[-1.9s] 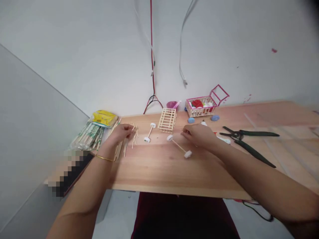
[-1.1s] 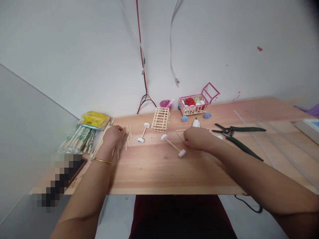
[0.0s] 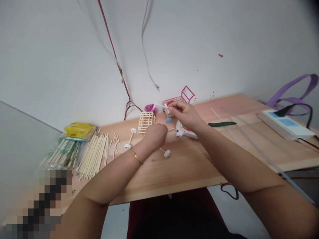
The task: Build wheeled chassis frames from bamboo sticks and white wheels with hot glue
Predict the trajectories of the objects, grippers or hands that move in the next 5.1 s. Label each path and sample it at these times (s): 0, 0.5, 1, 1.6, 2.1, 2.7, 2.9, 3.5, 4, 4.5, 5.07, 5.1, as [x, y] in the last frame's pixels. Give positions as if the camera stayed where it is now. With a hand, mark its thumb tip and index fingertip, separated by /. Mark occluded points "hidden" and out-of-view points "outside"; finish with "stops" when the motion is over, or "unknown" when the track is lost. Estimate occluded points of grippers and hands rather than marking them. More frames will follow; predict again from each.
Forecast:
short bamboo stick: [161, 106] [158, 135] [154, 139] [153, 140] [154, 140] [154, 141] [154, 142] [159, 134] [159, 133] [159, 133] hidden hidden
short bamboo stick: [170, 129] [148, 137] [153, 137] [152, 140] [153, 141] [153, 141] [153, 142] [158, 134] [159, 133] [158, 133] hidden hidden
left hand: [165, 134]/[166, 134] [149, 139]/[148, 141] [154, 147]/[155, 146] [153, 148]/[153, 147] [153, 148]/[155, 147] [154, 149]/[156, 148] [156, 151]/[156, 149] [148, 141]/[149, 139] [150, 143]/[152, 143] [149, 143]/[152, 142] [152, 143]/[153, 141] [152, 143]/[153, 142]
right hand: [169, 109]/[168, 110] [160, 134]/[159, 133] [153, 139]/[155, 137] [152, 135]/[156, 138] [152, 135]/[157, 138] [150, 137]/[157, 140] [149, 139]/[156, 141] [159, 134]/[162, 137] [158, 135]/[161, 137] [159, 135]/[162, 137] [159, 144]/[157, 143] [159, 144]/[157, 144]

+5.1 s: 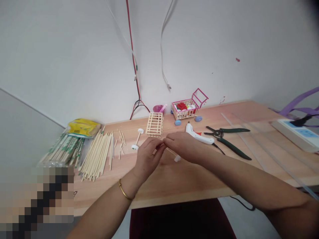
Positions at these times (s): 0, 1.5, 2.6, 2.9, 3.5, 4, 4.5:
short bamboo stick: hidden [167, 132] [167, 135] [166, 135] [167, 139] [168, 143] [164, 152]
short bamboo stick: hidden [165, 132] [166, 135] [165, 135] [166, 139] [166, 143] [162, 152]
left hand: [165, 146]/[166, 145] [161, 143]/[160, 144] [156, 141]/[156, 139] [160, 144]/[161, 143] [167, 150]/[163, 155] [168, 151]/[164, 156] [167, 147]/[170, 150]
right hand: [170, 147]/[168, 146] [165, 134]/[165, 138] [169, 137]/[169, 140] [164, 141]/[165, 142] [164, 140]/[168, 142] [168, 135]/[171, 138] [164, 142]/[166, 146]

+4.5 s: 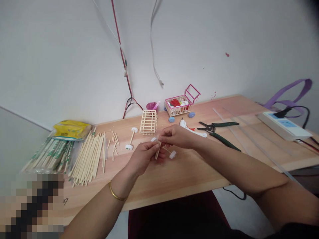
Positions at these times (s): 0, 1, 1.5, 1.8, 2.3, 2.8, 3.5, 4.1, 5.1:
short bamboo stick: [159, 150] [156, 149] [154, 147] [156, 146] [152, 140] hidden hidden hidden hidden
short bamboo stick: [157, 150] [154, 149] [153, 148] [154, 147] [150, 140] hidden hidden hidden hidden
green-handled cutters: [214, 130] [216, 132] [220, 134] [223, 118] [166, 131] [167, 138] [168, 142] [168, 141] [169, 144]
left hand: [162, 145]/[164, 147] [159, 145]/[159, 148] [157, 144]/[158, 145] [158, 144]/[159, 141] [153, 142]/[156, 140] [156, 143]/[160, 145] [156, 146]/[161, 149] [156, 145]/[159, 153] [158, 148]/[161, 152]
right hand: [158, 140]/[161, 144] [214, 136]/[214, 122] [222, 139]/[220, 128] [219, 124]/[217, 110] [176, 141]/[163, 127] [172, 148]/[163, 132] [174, 151]/[162, 135] [173, 146]/[166, 136] [175, 149]/[165, 136]

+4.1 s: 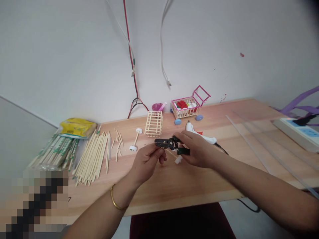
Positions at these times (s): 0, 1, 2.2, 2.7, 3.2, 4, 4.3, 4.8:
short bamboo stick: hidden hidden [158, 147] [169, 148] [169, 145] stops
short bamboo stick: hidden hidden [157, 146] [164, 146] [159, 154] [162, 163] stops
green-handled cutters: [175, 145] [176, 148] [223, 129] stops
left hand: [163, 149]/[165, 157] [164, 152]/[167, 157] [159, 145]/[158, 144] [167, 150]/[164, 150] [161, 155]/[161, 156] [162, 152]/[162, 154] [163, 153]/[163, 154] [163, 153]/[164, 152]
right hand: [180, 150]/[173, 139] [182, 154]/[172, 139] [199, 119]/[199, 119] [173, 147]/[172, 147] [174, 140]/[177, 142] [172, 141]/[175, 143] [171, 142]/[174, 143] [171, 145]/[170, 139]

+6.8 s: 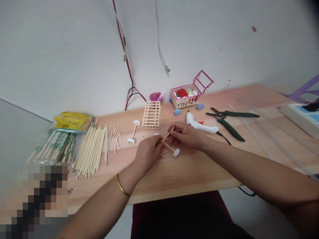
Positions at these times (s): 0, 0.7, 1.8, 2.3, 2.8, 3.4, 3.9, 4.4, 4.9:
short bamboo stick: [169, 133] [169, 134] [169, 131] [169, 137] [154, 130] [150, 131] [150, 130] [151, 131] [153, 131]
white hot glue gun: [195, 124] [195, 124] [195, 124] [195, 124] [193, 123] [183, 125] [237, 38] [190, 123] [187, 131]
left hand: [162, 144]/[163, 142] [163, 145]/[166, 144] [161, 143]/[162, 142] [165, 144]/[168, 143] [157, 136]/[156, 138] [154, 134]/[153, 136] [154, 135]/[153, 136] [154, 135]/[153, 137] [156, 135]/[155, 138]
right hand: [169, 132]/[169, 133] [168, 133]/[170, 133] [171, 129]/[172, 129] [169, 138]/[168, 138] [201, 131]/[199, 125] [180, 134]/[185, 139] [211, 63]/[216, 61] [185, 133]/[188, 133] [185, 141]/[180, 139]

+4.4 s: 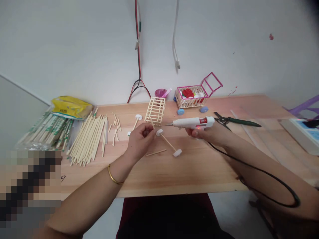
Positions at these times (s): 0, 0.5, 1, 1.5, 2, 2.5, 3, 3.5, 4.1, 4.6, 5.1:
short bamboo stick: [153, 127] [155, 127] [157, 128] [156, 127] [157, 127] [157, 127] [157, 127] [157, 127] [158, 127] [157, 127] [171, 131]
white hot glue gun: [195, 123] [189, 131] [189, 131] [187, 130] [187, 130] [187, 130] [187, 130] [187, 130] [187, 130] [191, 121] [185, 132]
left hand: [156, 131]/[154, 133] [157, 132]/[156, 134] [160, 133]/[158, 135] [160, 133]/[158, 135] [160, 133]/[158, 135] [160, 133]/[158, 135] [160, 133]/[158, 135] [159, 133]/[158, 134] [161, 133]/[160, 133] [159, 133]/[158, 131] [166, 137]/[167, 137]
right hand: [189, 133]/[190, 133] [186, 140]/[181, 138] [185, 141]/[180, 139] [183, 140]/[177, 135] [184, 141]/[177, 135] [183, 141]/[177, 135] [183, 140]/[177, 135] [183, 140]/[178, 135] [183, 140]/[178, 135] [185, 132]/[190, 124] [181, 135]/[177, 123]

